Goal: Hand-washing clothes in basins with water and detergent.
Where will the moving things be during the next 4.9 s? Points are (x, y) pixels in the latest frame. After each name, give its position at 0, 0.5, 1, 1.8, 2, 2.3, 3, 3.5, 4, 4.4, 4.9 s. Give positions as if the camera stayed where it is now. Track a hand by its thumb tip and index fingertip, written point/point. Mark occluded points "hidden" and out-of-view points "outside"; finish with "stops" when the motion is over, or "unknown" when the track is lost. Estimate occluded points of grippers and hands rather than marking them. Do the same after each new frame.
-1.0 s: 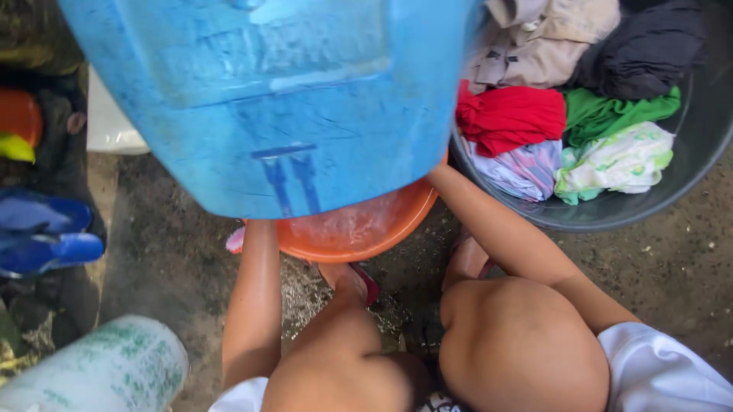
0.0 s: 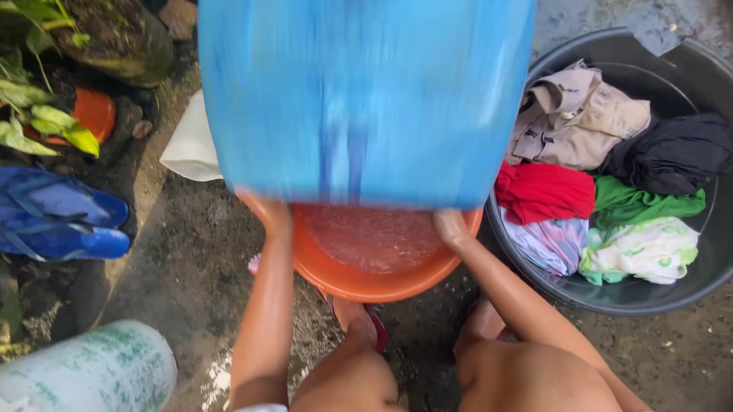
large blue plastic water container: (364, 97) (377, 39) (409, 50) (374, 69) stops
beige cargo shorts: (575, 120) (575, 120) (575, 120) (574, 92) (420, 165) (396, 187) (387, 169) (403, 185) (380, 176) (384, 167) (354, 180)
right hand: (438, 171)/(445, 148) (475, 38)/(503, 10) (522, 46)/(533, 14) (647, 67)/(649, 82) (484, 129)/(470, 124) (402, 229)/(396, 174) (400, 180)/(400, 172) (386, 199)/(389, 171) (375, 191)/(392, 173) (411, 208)/(418, 193) (431, 221)/(429, 201)

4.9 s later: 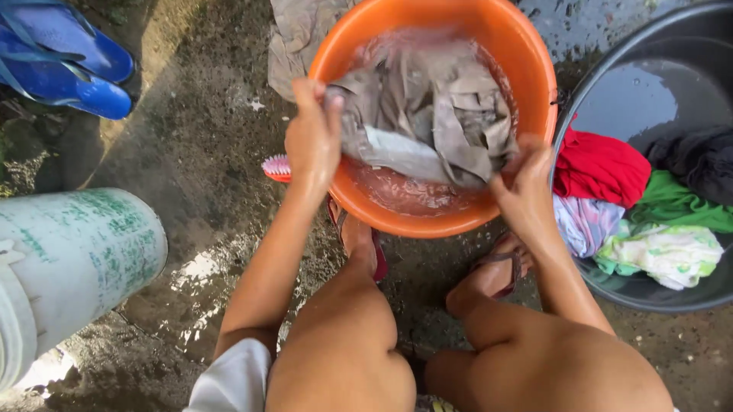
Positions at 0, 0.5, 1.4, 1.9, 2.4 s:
beige cargo shorts: (421, 114) (431, 108) hidden hidden (477, 216)
left hand: (329, 99)/(320, 95) (377, 151)/(366, 113) unknown
right hand: (485, 183)/(488, 162) (423, 136)/(434, 105) unknown

